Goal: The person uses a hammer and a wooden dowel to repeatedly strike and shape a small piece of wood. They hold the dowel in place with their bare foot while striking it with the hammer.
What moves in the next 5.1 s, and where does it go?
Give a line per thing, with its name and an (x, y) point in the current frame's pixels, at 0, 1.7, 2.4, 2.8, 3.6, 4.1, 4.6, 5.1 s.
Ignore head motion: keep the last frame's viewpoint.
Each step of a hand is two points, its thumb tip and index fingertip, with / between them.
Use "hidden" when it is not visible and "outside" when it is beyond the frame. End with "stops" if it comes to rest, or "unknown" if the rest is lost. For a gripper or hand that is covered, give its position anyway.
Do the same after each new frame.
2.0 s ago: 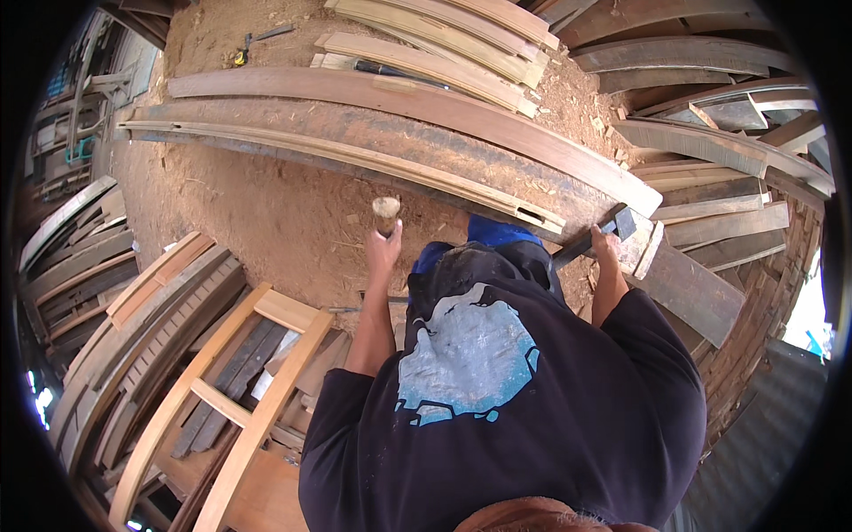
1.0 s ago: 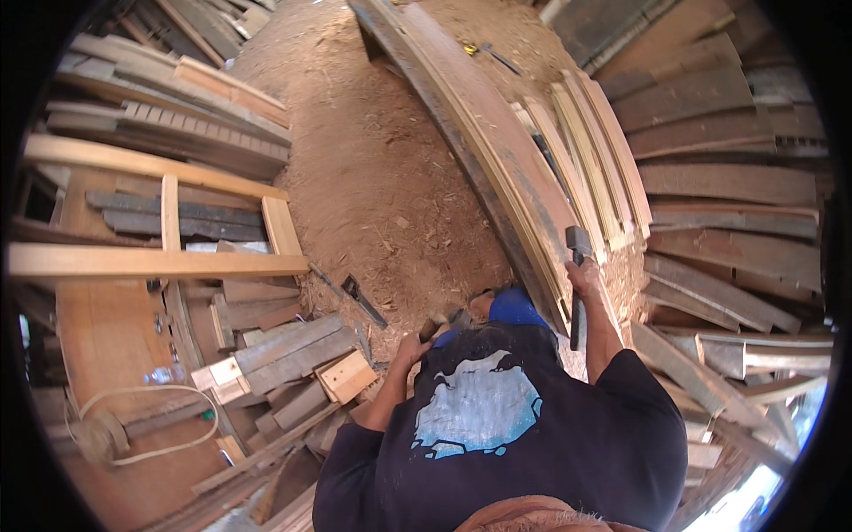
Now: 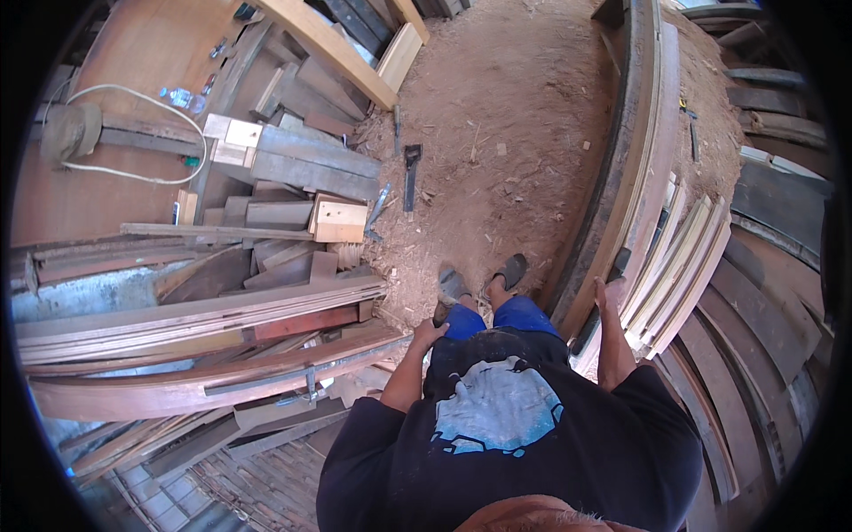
wooden-handled chisel: (439, 315) (456, 358) (427, 409) (431, 404) (439, 394) (433, 371) (437, 371) (442, 372)
hatchet-style hammer with dark handle: (606, 293) (622, 310) (607, 293) (606, 289) (598, 315) (587, 333) stops
left hand: (449, 324)/(440, 322) (457, 361)/(451, 357) (437, 408)/(438, 413) (453, 404)/(454, 410) (451, 392)/(450, 401) (445, 372)/(446, 379) (453, 380)/(454, 383) (450, 376)/(451, 377)
right hand: (596, 278)/(620, 279) (612, 277)/(622, 287) (598, 266)/(616, 269) (598, 266)/(614, 268) (601, 289)/(598, 297) (577, 332)/(590, 327) (519, 391)/(522, 382) (528, 411)/(535, 402)

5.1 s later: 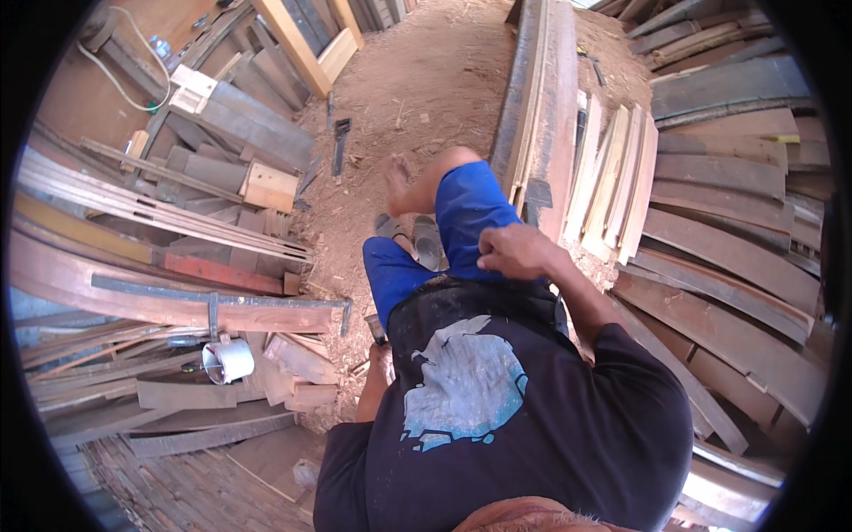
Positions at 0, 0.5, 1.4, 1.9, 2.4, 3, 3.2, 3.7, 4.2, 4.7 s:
wooden-handled chisel: (377, 331) (383, 310) (377, 313) (373, 315) (358, 261) (406, 178) (437, 156) (514, 138) (507, 139) (521, 141)
hatchet-style hammer with dark handle: (535, 210) (535, 210) (535, 210) (535, 210) (533, 224) (541, 203) (583, 183) (678, 194) (663, 163) (662, 147)
long grooved wooden rail with mortise: (528, 113) (528, 113) (525, 112) (526, 130) (534, 140) stops
left hand: (388, 335)/(389, 338) (395, 318)/(395, 319) (400, 324)/(400, 327) (385, 322)/(384, 326) (368, 272)/(365, 276) (423, 187)/(416, 184) (459, 168)/(452, 159) (536, 147)/(531, 133) (532, 136)/(514, 125) (544, 146)/(537, 141)
right hand: (483, 257)/(489, 248) (455, 146)/(469, 125) (499, 205)/(518, 205) (506, 201)/(522, 201) (529, 238)/(546, 236) (526, 221)/(529, 213) (557, 198)/(567, 178) (632, 186)/(644, 184) (616, 161)/(633, 150) (624, 140)/(641, 126)

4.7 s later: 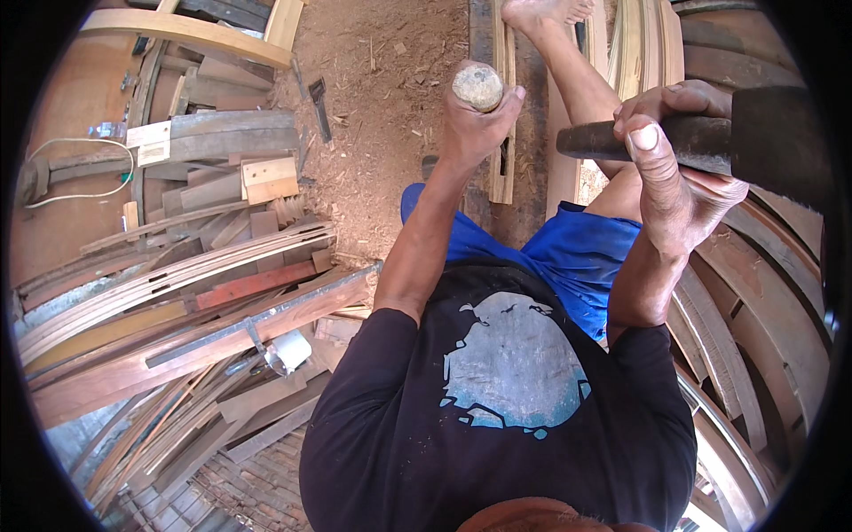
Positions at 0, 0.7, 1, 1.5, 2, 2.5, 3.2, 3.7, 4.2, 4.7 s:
wooden-handled chisel: (479, 94) (461, 106) (453, 104) (489, 107) (511, 111) (487, 98) (461, 103) (493, 105) (509, 100) (502, 107)
hatchet-style hammer with dark handle: (706, 144) (697, 107) (508, 64) (540, 79) (559, 93) (659, 74) (584, 56) (564, 82) (569, 91) (662, 73)
left hand: (515, 92)/(502, 88) (493, 100)/(481, 97) (485, 96)/(473, 93) (527, 105)/(514, 100) (543, 114)/(528, 103) (522, 98)/(509, 97) (496, 97)/(487, 97) (531, 111)/(518, 108) (544, 117)/(530, 110) (538, 112)/(524, 111)
right hand: (626, 121)/(660, 87) (610, 64)/(635, 53) (527, 74)/(525, 49) (561, 87)/(555, 53) (578, 96)/(588, 79) (610, 72)/(618, 26) (564, 75)/(567, 60) (569, 89)/(578, 69) (583, 98)/(592, 81) (606, 75)/(622, 46)

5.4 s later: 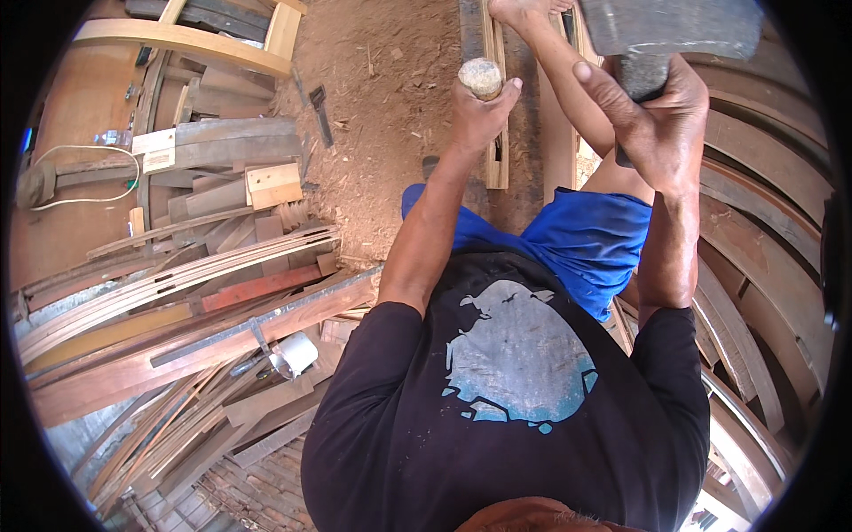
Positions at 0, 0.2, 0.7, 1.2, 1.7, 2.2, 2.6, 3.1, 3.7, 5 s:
wooden-handled chisel: (482, 84) (468, 85) (471, 95) (495, 83) (500, 101) (472, 84) (461, 87) (484, 96) (496, 113) (498, 94)
hatchet-style hammer with dark handle: (646, 66) (656, 65) (519, 55) (571, 44) (562, 73) (659, 66) (604, 46) (587, 44) (557, 99) (628, 68)
left hand: (516, 83)/(502, 87) (504, 82)/(491, 84) (508, 90)/(496, 87) (527, 93)/(514, 91) (531, 110)/(517, 103) (506, 82)/(494, 85) (495, 84)/(482, 83) (519, 100)/(507, 100) (534, 110)/(520, 109) (529, 102)/(517, 99)
right hand: (583, 70)/(603, 65) (592, 64)/(615, 69) (533, 66)/(538, 45) (553, 50)/(566, 31) (557, 94)/(559, 62) (595, 60)/(618, 63) (563, 59)/(575, 43) (567, 72)/(567, 36) (579, 105)/(586, 82) (594, 87)/(609, 68)

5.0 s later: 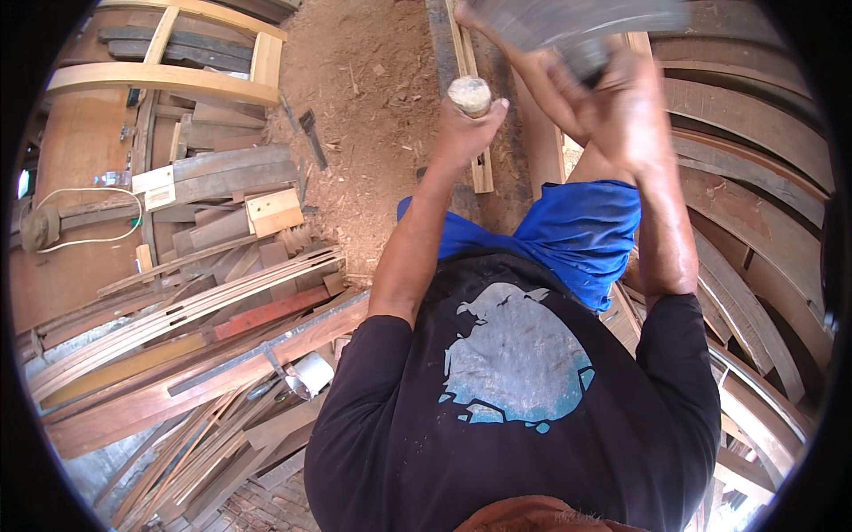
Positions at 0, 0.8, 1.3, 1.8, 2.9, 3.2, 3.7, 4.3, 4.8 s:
wooden-handled chisel: (470, 100) (461, 101) (475, 118) (462, 101) (461, 68) (498, 69) (497, 72) (503, 91) (500, 95)
hatchet-style hammer with dark handle: (586, 53) (567, 66) (547, 152) (588, 211) (607, 175) (672, 163) (714, 160) (624, 90) (594, 82)
left hand: (502, 103)/(489, 102) (498, 106)/(487, 101) (508, 122)/(500, 115) (496, 105)/(482, 106) (497, 73)/(490, 55) (527, 83)/(513, 71) (523, 83)/(509, 68) (524, 104)/(513, 83) (520, 104)/(504, 88)
right hand: (554, 78)/(567, 56) (548, 96)/(553, 57) (509, 174)/(520, 149) (544, 222)/(558, 210) (572, 183)/(579, 173) (633, 153)/(638, 144) (683, 137)/(683, 131) (591, 102)/(604, 85) (567, 94)/(579, 67)

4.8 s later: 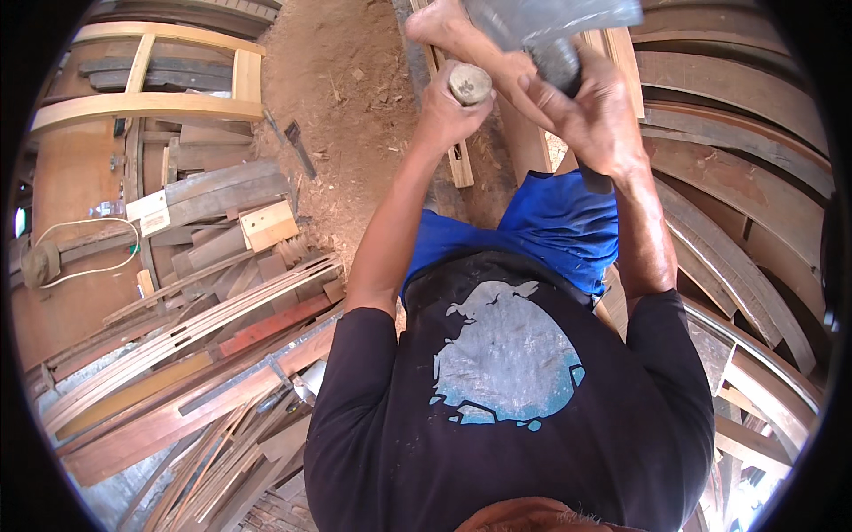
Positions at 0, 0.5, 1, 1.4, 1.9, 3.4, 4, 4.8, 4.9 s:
wooden-handled chisel: (469, 86) (464, 104) (468, 61) (463, 91) (465, 92) (482, 81) (465, 100) (440, 86) (449, 73)
hatchet-style hammer with dark handle: (555, 60) (516, 72) (647, 59) (595, 64) (579, 50) (645, 79) (521, 90) (545, 86) (569, 84)
left hand: (490, 93)/(473, 79) (484, 109)/(470, 98) (499, 68)/(480, 58) (487, 94)/(474, 80) (488, 101)/(476, 88) (503, 93)/(493, 78) (489, 102)/(479, 89) (474, 87)/(459, 79) (480, 79)/(465, 70)
right hand: (527, 76)/(538, 47) (513, 93)/(518, 66) (594, 57)/(605, 44) (547, 67)/(569, 67) (519, 69)/(533, 50) (599, 78)/(611, 77) (531, 101)/(535, 81) (520, 107)/(530, 82) (537, 104)/(547, 83)

